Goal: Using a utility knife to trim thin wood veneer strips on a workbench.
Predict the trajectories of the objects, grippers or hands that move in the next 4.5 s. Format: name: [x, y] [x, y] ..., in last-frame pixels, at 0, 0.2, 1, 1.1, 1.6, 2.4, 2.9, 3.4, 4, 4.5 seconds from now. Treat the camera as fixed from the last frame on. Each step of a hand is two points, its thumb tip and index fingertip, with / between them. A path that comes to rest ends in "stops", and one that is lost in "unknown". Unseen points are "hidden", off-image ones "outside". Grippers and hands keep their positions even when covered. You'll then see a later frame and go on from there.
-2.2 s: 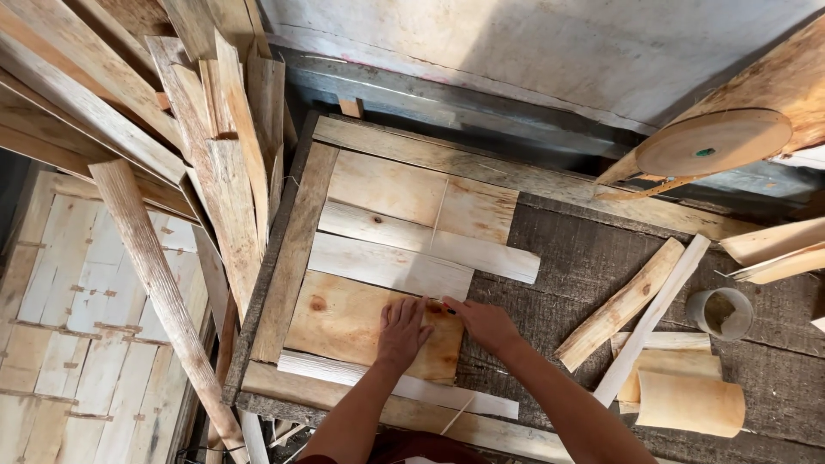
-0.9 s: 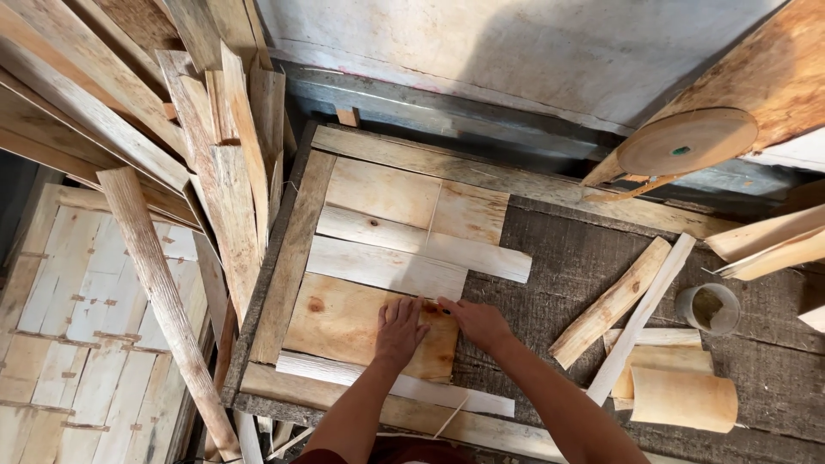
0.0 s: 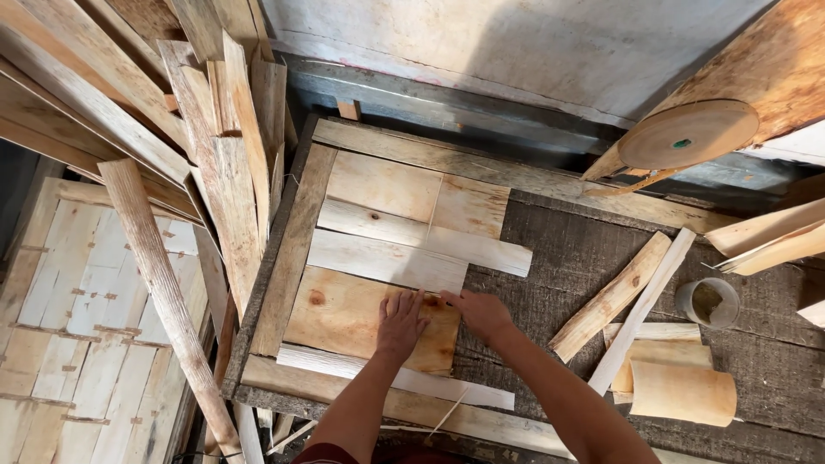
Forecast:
red utility knife: [446, 300] [448, 301] [451, 299] [453, 299] [483, 309] [451, 301] stops
right hand: [464, 305]/[444, 291] [466, 305]/[446, 291] [471, 312]/[451, 293] [472, 309]/[452, 291] [504, 325]/[484, 299] [463, 312]/[451, 289] stops

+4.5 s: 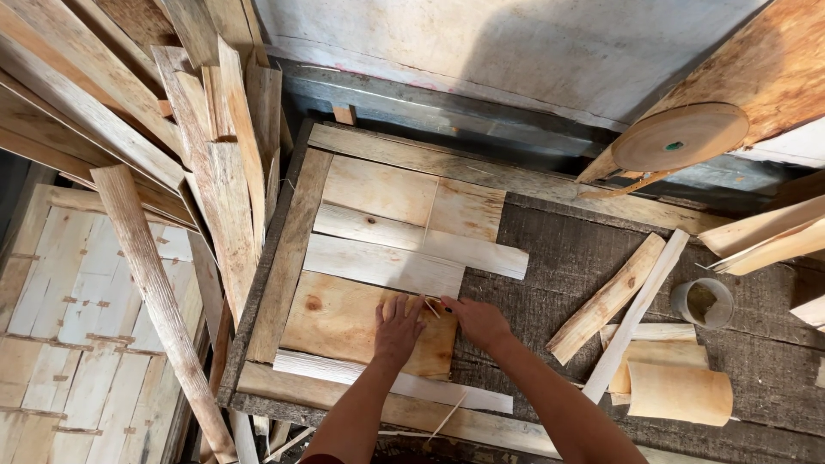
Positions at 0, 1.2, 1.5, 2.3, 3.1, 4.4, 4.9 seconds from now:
red utility knife: [445, 305] [456, 309] [447, 304] [448, 304] [489, 314] [441, 313] [479, 284]
left hand: [424, 323]/[422, 295] [422, 323]/[420, 296] [423, 323]/[420, 294] [422, 322]/[419, 293] [421, 325]/[419, 299] [410, 321]/[413, 313] [381, 285]/[369, 257]
right hand: [457, 312]/[445, 295] [474, 321]/[455, 297] [463, 314]/[446, 293] [466, 314]/[447, 295] [495, 324]/[485, 300] [439, 320]/[438, 311] [469, 285]/[472, 283]

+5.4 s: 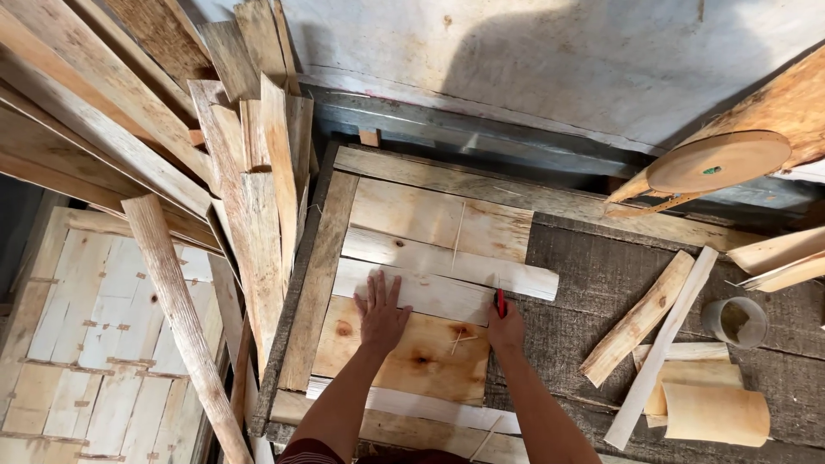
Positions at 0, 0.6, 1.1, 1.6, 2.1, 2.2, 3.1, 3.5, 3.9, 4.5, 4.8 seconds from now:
red utility knife: [500, 302] [482, 294] [412, 277] [409, 275] [412, 275] [413, 275] [420, 276] [422, 277] [427, 277] [437, 280] [444, 281]
right hand: [489, 304]/[494, 309] [478, 299]/[486, 287] [423, 288]/[418, 271] [423, 287]/[414, 268] [429, 287]/[419, 268] [429, 286]/[419, 268] [441, 290]/[427, 268] [445, 291]/[430, 269] [448, 290]/[435, 269] [459, 292]/[446, 272] [467, 295]/[452, 273]

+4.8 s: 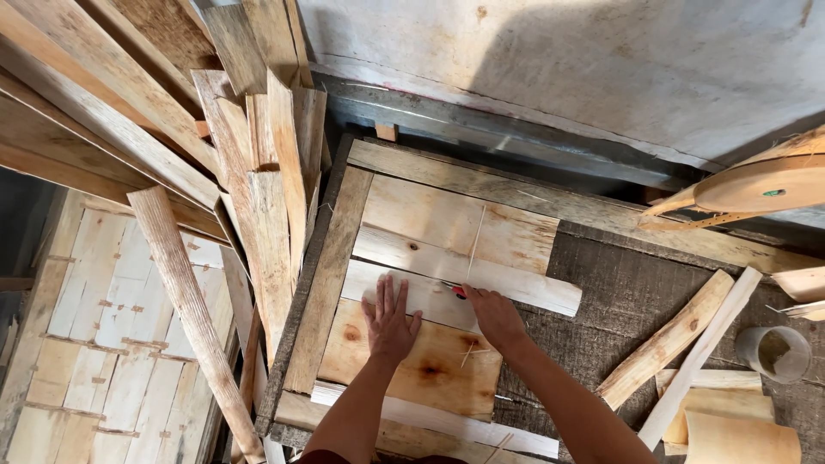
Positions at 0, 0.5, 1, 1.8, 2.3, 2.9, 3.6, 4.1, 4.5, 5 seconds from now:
red utility knife: [459, 290] [470, 294] [479, 296] [494, 299] [504, 302] [551, 321] [515, 316] [515, 310] [514, 308] [518, 330]
right hand: [483, 306]/[469, 281] [494, 310]/[479, 286] [506, 314]/[489, 288] [520, 319]/[503, 291] [531, 321]/[514, 295] [570, 335]/[555, 313] [505, 324]/[510, 317] [502, 312]/[507, 316] [505, 314]/[508, 314] [508, 332]/[517, 344]

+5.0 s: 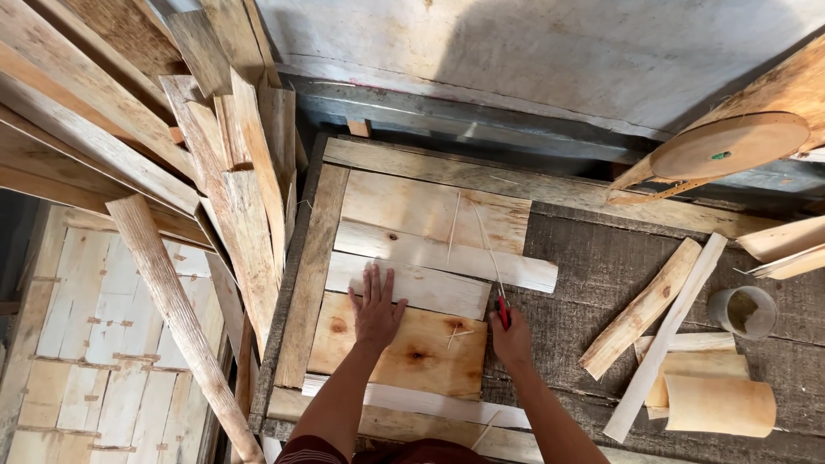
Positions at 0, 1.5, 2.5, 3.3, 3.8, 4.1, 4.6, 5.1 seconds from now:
red utility knife: [503, 309] [526, 277] [543, 278] [491, 257] [478, 256] [498, 259] [507, 262] [524, 266]
left hand: [406, 300]/[389, 270] [405, 268]/[383, 234] [408, 266]/[388, 232] [411, 261]/[392, 231] [411, 261]/[392, 230] [411, 260]/[392, 230] [412, 260]/[392, 231] [422, 268]/[429, 244]
right hand: [492, 312]/[503, 323] [520, 282]/[532, 272] [536, 283]/[551, 268] [490, 264]/[499, 249] [479, 267]/[486, 247] [496, 264]/[504, 249] [504, 268]/[515, 253] [518, 272]/[524, 261]

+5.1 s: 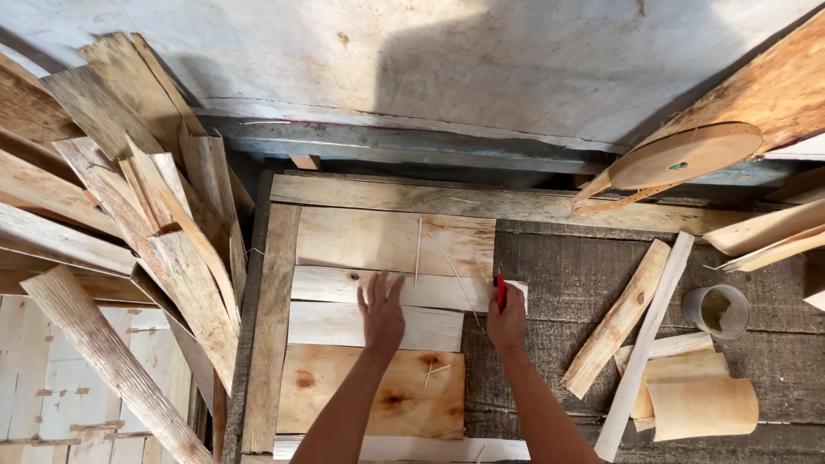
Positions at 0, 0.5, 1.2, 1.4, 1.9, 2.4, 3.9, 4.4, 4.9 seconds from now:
red utility knife: [500, 290] [502, 284] [484, 286] [493, 279] [498, 278] [480, 286] [480, 286] [485, 285] [489, 286]
left hand: [396, 303]/[400, 276] [439, 296]/[437, 270] stops
right hand: [495, 297]/[500, 284] [495, 290]/[496, 282] [483, 291]/[479, 271] [494, 285]/[489, 265] [499, 286]/[493, 267] [487, 292]/[478, 275] [493, 297]/[480, 275] stops

